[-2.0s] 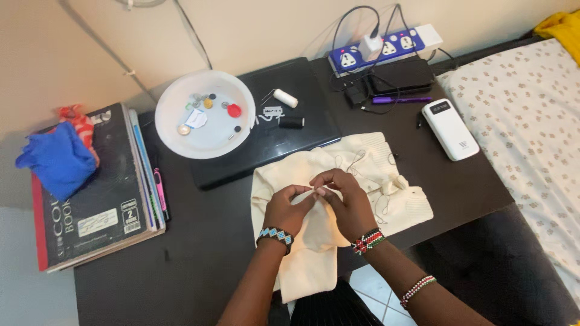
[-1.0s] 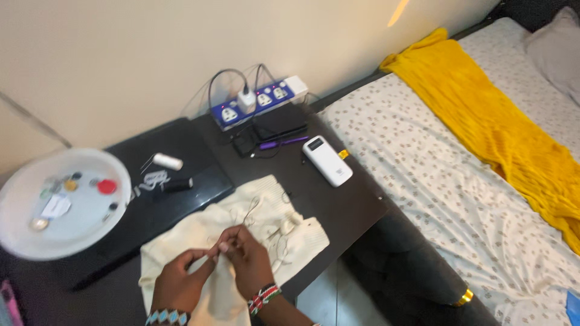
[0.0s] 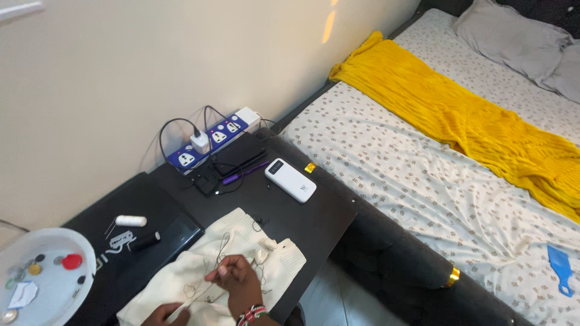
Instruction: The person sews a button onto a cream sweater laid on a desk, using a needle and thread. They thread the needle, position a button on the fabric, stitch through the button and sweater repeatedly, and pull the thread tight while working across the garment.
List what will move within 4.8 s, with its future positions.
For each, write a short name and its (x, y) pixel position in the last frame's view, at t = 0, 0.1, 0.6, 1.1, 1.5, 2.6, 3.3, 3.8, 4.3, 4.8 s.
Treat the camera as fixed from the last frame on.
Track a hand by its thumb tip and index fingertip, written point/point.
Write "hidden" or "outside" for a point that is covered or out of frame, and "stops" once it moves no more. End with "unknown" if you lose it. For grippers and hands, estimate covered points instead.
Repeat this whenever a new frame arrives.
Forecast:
cream sweater: (213, 281) (210, 279) (218, 276) (218, 276) (218, 276) (218, 276) (218, 276) (201, 306) (203, 307) (210, 304)
needle with black thread: (207, 277) (215, 266) hidden hidden hidden hidden (207, 287) (218, 297) (216, 296) (218, 301)
left hand: (195, 297)/(185, 299) (187, 292)/(172, 297) (177, 142)/(230, 105) (240, 111)/(292, 74) (237, 124)/(288, 84) (237, 143)/(258, 134) (165, 258)/(194, 253) (211, 315)/(195, 316) (214, 310)/(204, 315) (210, 321)/(200, 313)
right hand: (218, 260)/(217, 259) (226, 249)/(225, 249) (344, 149)/(310, 132) (408, 127)/(369, 92) (403, 130)/(365, 100) (272, 145)/(258, 144) (221, 258)/(213, 244) (236, 304)/(224, 297) (238, 302)/(225, 292) (230, 306)/(228, 298)

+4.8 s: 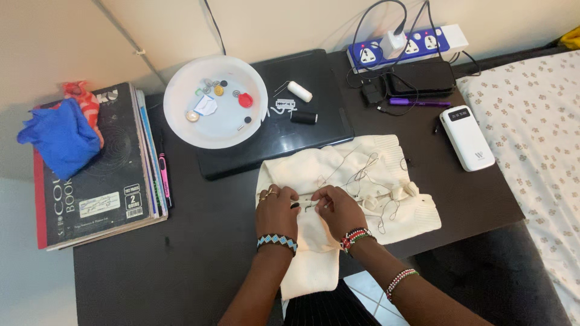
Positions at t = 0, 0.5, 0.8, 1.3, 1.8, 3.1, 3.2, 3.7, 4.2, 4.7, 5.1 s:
large black button: (295, 206) (298, 207) (297, 207) (297, 206) (298, 203) hidden hidden hidden (305, 216) stops
needle with black thread: (311, 199) (330, 192) (330, 185) (346, 157) (359, 152) (397, 120) (420, 97) (419, 121) (402, 160) (409, 158) (357, 203)
left hand: (298, 209)/(293, 199) (304, 211)/(300, 205) (304, 211)/(300, 205) (302, 210)/(298, 204) (306, 204)/(300, 199) (337, 209)/(334, 196) (330, 213)/(325, 212) (346, 205)/(339, 177) (273, 174)/(263, 184) (271, 177)/(285, 181) (255, 168)/(269, 169)
right hand: (317, 209)/(318, 202) (340, 200)/(335, 191) (337, 187)/(335, 185) (349, 163)/(350, 157) (360, 154)/(363, 154) (411, 126)/(399, 129) (425, 108)/(418, 116) (428, 130)/(417, 137) (411, 167)/(403, 167) (414, 162)/(411, 176) (363, 205)/(359, 208)

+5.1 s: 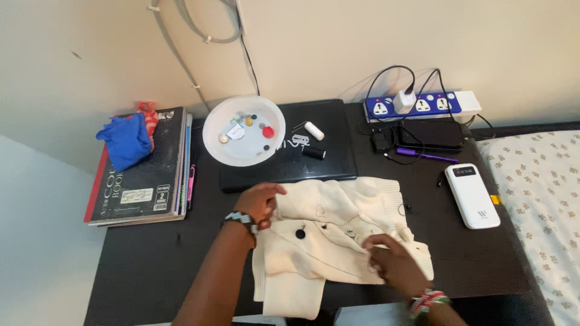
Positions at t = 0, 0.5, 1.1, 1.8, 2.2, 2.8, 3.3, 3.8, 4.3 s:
needle with black thread: (364, 243) (318, 234) (318, 229) (331, 243) (310, 268) (329, 246) (349, 267) (351, 250) (358, 234)
left hand: (272, 190)/(284, 193) (286, 200)/(296, 201) (288, 215)/(294, 209) (310, 228)/(306, 227) stops
right hand: (370, 246)/(366, 249) (323, 246)/(322, 237) (325, 235)/(323, 233) (345, 240)/(340, 247) (318, 262)/(324, 282) (348, 240)/(336, 255) (359, 266)/(361, 283) (377, 250)/(376, 258) (412, 211)/(413, 234)

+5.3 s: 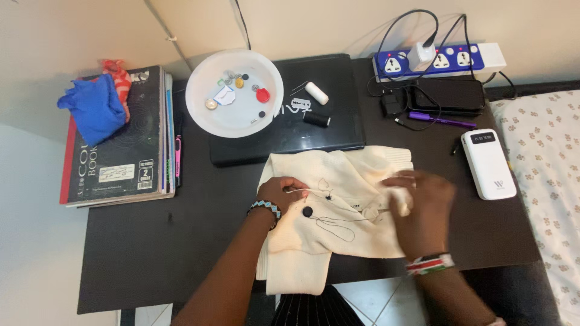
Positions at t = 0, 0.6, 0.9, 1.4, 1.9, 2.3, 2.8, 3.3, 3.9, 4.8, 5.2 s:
large black button: (307, 211) (308, 215) (308, 212) (309, 206) (310, 201) (308, 203) (307, 201) (306, 200) stops
needle with black thread: (335, 225) (335, 225) (335, 225) (335, 225) (335, 225) (335, 225) (335, 225) (320, 220) (329, 223) (330, 213) (342, 212)
right hand: (388, 200)/(387, 188) (313, 219)/(317, 211) (365, 182)/(372, 177) (317, 204)/(322, 198) (312, 210)/(317, 208) (327, 208)/(329, 203) (411, 200)/(410, 185) (331, 227)/(329, 220) (350, 226)/(351, 219) (333, 218)/(335, 212) (348, 209)/(350, 208)

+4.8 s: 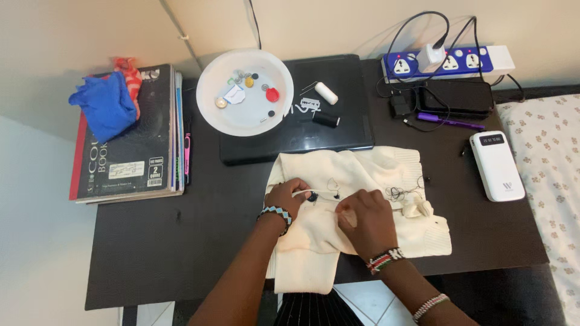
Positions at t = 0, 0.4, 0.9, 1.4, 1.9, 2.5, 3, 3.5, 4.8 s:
needle with black thread: (337, 213) (348, 212) (330, 200) (324, 203) (320, 202) (318, 200) (323, 209) (320, 208) (317, 203)
right hand: (338, 218)/(341, 212) (354, 209)/(356, 208) (338, 202)/(341, 201) (328, 206)/(334, 204) (321, 204)/(329, 203) (320, 203)/(328, 201) (324, 214)/(329, 211) (322, 213)/(326, 214) (319, 202)/(320, 206)

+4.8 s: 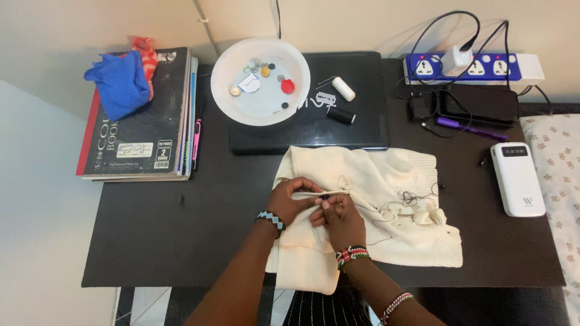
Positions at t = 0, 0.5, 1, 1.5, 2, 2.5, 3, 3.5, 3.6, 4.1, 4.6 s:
needle with black thread: (324, 202) (323, 204) (318, 201) (315, 205) (343, 228) (333, 216) (352, 226) (354, 235) (355, 230) (416, 226) (361, 227)
right hand: (325, 202)/(325, 206) (324, 206)/(324, 211) (320, 202)/(316, 202) (318, 205)/(315, 206) (344, 230)/(347, 229) (333, 222)/(336, 221) (367, 236)/(365, 227) (357, 239)/(360, 231) (358, 234)/(361, 229) (431, 236)/(429, 231) (411, 225)/(397, 208)

